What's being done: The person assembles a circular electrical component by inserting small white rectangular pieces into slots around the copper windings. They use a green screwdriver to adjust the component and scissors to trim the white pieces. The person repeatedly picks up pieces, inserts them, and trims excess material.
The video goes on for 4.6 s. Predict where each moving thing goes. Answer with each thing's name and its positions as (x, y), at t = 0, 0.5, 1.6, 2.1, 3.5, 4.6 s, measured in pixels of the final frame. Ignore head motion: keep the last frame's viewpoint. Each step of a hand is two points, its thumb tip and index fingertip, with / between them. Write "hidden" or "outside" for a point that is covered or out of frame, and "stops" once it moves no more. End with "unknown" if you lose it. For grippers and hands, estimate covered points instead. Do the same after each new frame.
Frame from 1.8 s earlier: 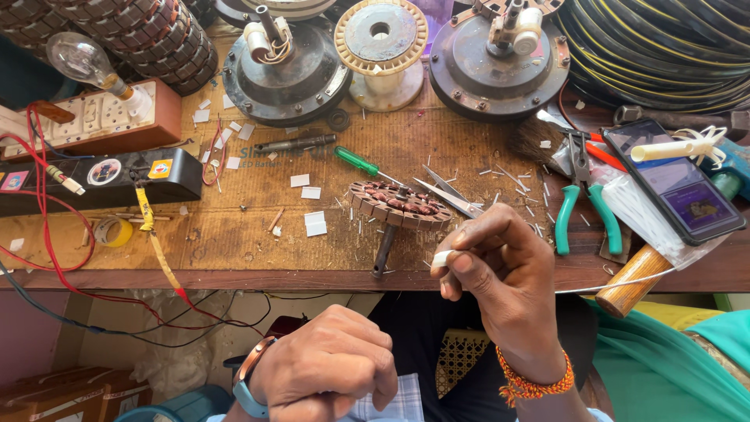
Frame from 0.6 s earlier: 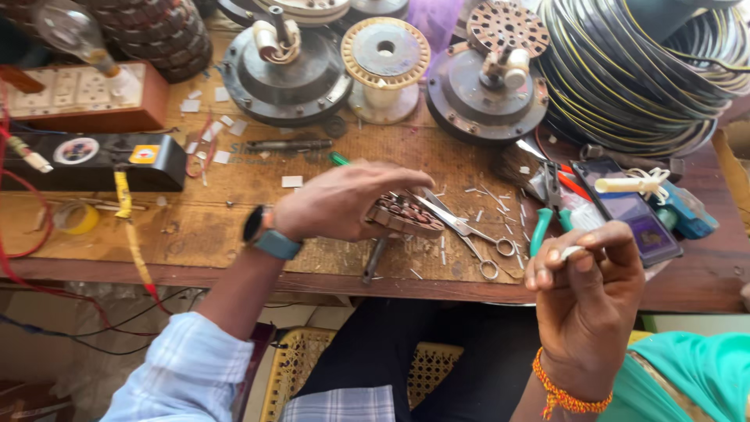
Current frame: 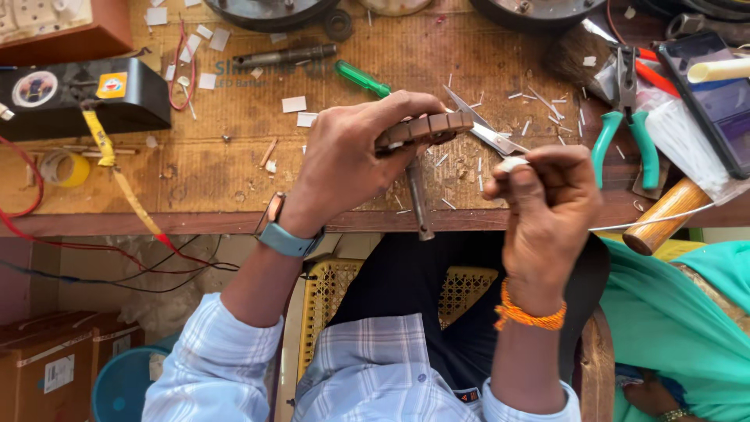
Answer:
round slotted stator with copper windings and shaft: (420, 130) (403, 134) (420, 133) (423, 129) (392, 142) (419, 129)
small white rectangular insulation piece: (511, 164) (439, 174) (442, 178) (440, 167) (482, 161) (432, 158)
left hand: (417, 149)/(435, 104) (410, 152)/(408, 84) (432, 157)/(446, 93) (424, 143)/(438, 116) (407, 168)/(400, 53) (416, 147)/(418, 60)
right hand: (524, 160)/(531, 163) (442, 174)/(452, 171) (440, 179)/(452, 178) (443, 167)/(457, 164) (488, 165)/(483, 164) (431, 158)/(448, 158)

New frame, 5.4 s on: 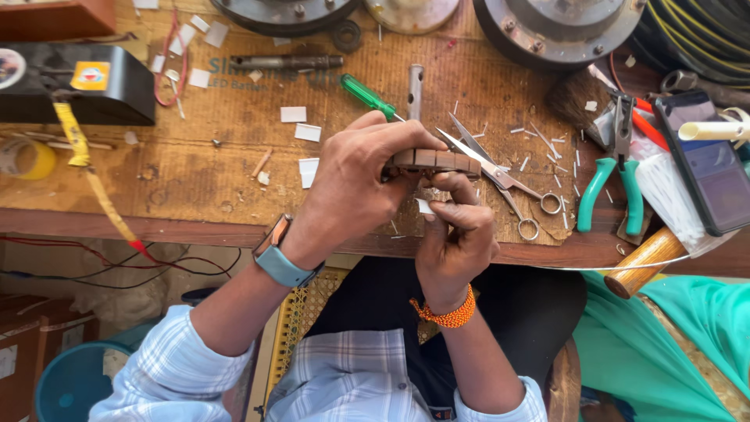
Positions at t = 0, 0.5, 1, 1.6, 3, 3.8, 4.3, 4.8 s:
round slotted stator with copper windings and shaft: (427, 163) (402, 166) (404, 149) (420, 155) (445, 157) (443, 163) (448, 161) (446, 147)
small white rectangular insulation piece: (424, 206) (399, 207) (482, 198) (457, 164) (469, 171) (461, 179) (454, 174) (446, 161)
left hand: (416, 172)/(431, 153) (393, 187)/(404, 135) (391, 166)/(394, 127) (410, 178)/(419, 138) (439, 181)/(413, 151) (437, 183)/(418, 154) (440, 180)/(417, 154) (432, 173)/(415, 142)
right hand: (429, 202)/(440, 205) (408, 202)/(420, 208) (485, 202)/(499, 197) (462, 166)/(480, 158) (482, 176)/(486, 167) (471, 180)/(478, 173) (466, 178)/(474, 171) (460, 173)/(459, 164)

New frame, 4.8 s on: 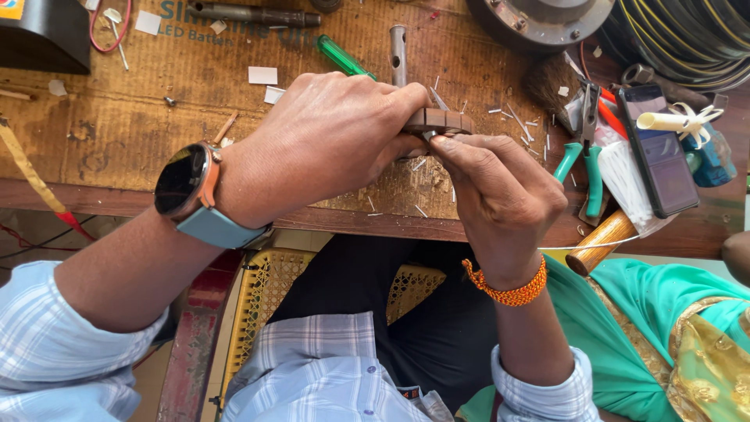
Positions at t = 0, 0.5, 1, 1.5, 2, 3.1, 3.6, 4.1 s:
round slotted stator with copper windings and shaft: (429, 122) (429, 118) (395, 162) (395, 178) (390, 189) (387, 194) (384, 192) (392, 187)
small white rectangular insulation piece: (430, 135) (417, 158) (404, 180) (397, 203) hidden hidden (388, 204) hidden
left hand: (413, 148)/(397, 114) (412, 141)/(396, 112) (387, 192)/(402, 129) (397, 210)/(377, 157) (401, 220)/(370, 177) (389, 219)/(369, 193) (388, 208)/(363, 187) (371, 200)/(392, 150)
right hand: (443, 148)/(444, 138) (435, 141)/(433, 137) (401, 180)/(436, 141) (397, 205)/(428, 142) (395, 212)/(419, 164) (391, 218)/(413, 186) (389, 211)/(412, 180) (408, 186)/(416, 158)

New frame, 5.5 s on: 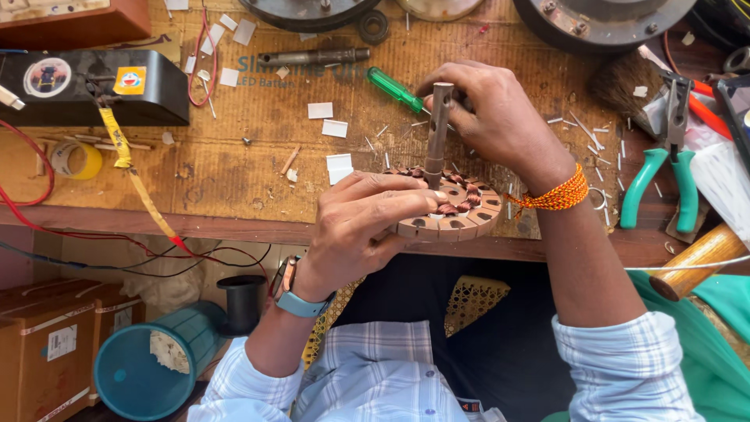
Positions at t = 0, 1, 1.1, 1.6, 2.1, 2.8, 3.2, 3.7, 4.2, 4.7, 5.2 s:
round slotted stator with copper windings and shaft: (438, 206) (428, 162) (423, 156) (421, 169) (414, 157) (429, 165) (439, 161) (452, 165) (453, 174) (443, 165) (433, 150)
green-handled screwdriver: (409, 98) (580, 171) (671, 163) outside outside hidden outside (706, 362) (707, 355) (709, 350) (685, 354)
left hand: (419, 228)/(432, 204) (423, 178)/(411, 138) (416, 174)/(406, 135) (416, 189)/(402, 156) (413, 161)/(381, 140) (427, 152)/(412, 130) (441, 145)/(424, 121) (465, 151)/(447, 127) (465, 161)/(453, 136) (452, 145)/(436, 124) (428, 132)/(411, 112)
right hand: (430, 104)/(426, 90) (504, 174)/(535, 136) (543, 151)/(567, 122) (601, 125)/(640, 84) (718, 140)/(736, 44) outside outside (697, 328)/(680, 329) (691, 321)/(670, 328) (685, 323)/(667, 319) (664, 327)/(647, 316)

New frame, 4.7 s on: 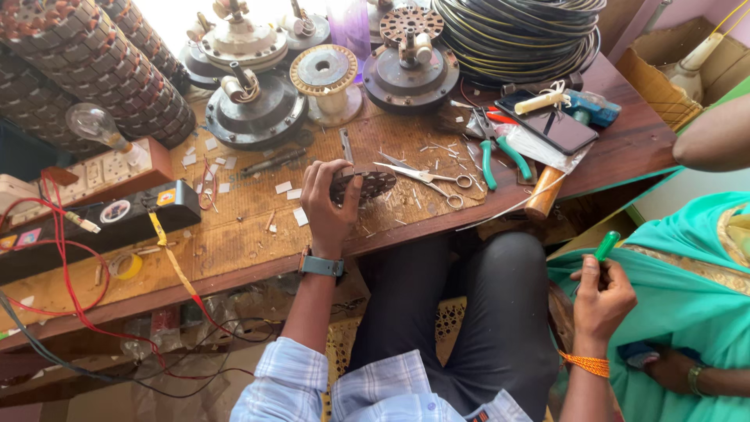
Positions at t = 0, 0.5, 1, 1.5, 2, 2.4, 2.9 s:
round slotted stator with copper windings and shaft: (361, 185) (355, 182) (370, 185) (364, 193) (376, 193) (372, 181) (360, 179)
green-handled screwdriver: (602, 251) (602, 272) (614, 248) (626, 223) (668, 260) (585, 240) (434, 155)
left hand: (361, 171)/(347, 163) (347, 172)/(333, 164) (370, 199)/(368, 170) (375, 204)/(370, 174) (379, 206)/(377, 176) (378, 191)/(373, 163) (369, 191)/(362, 161)
right hand: (589, 247)/(584, 254) (589, 263)/(579, 264) (590, 254)/(585, 255) (609, 214)/(605, 220) (707, 288)/(677, 274) (580, 248)/(571, 240) (411, 165)/(423, 146)

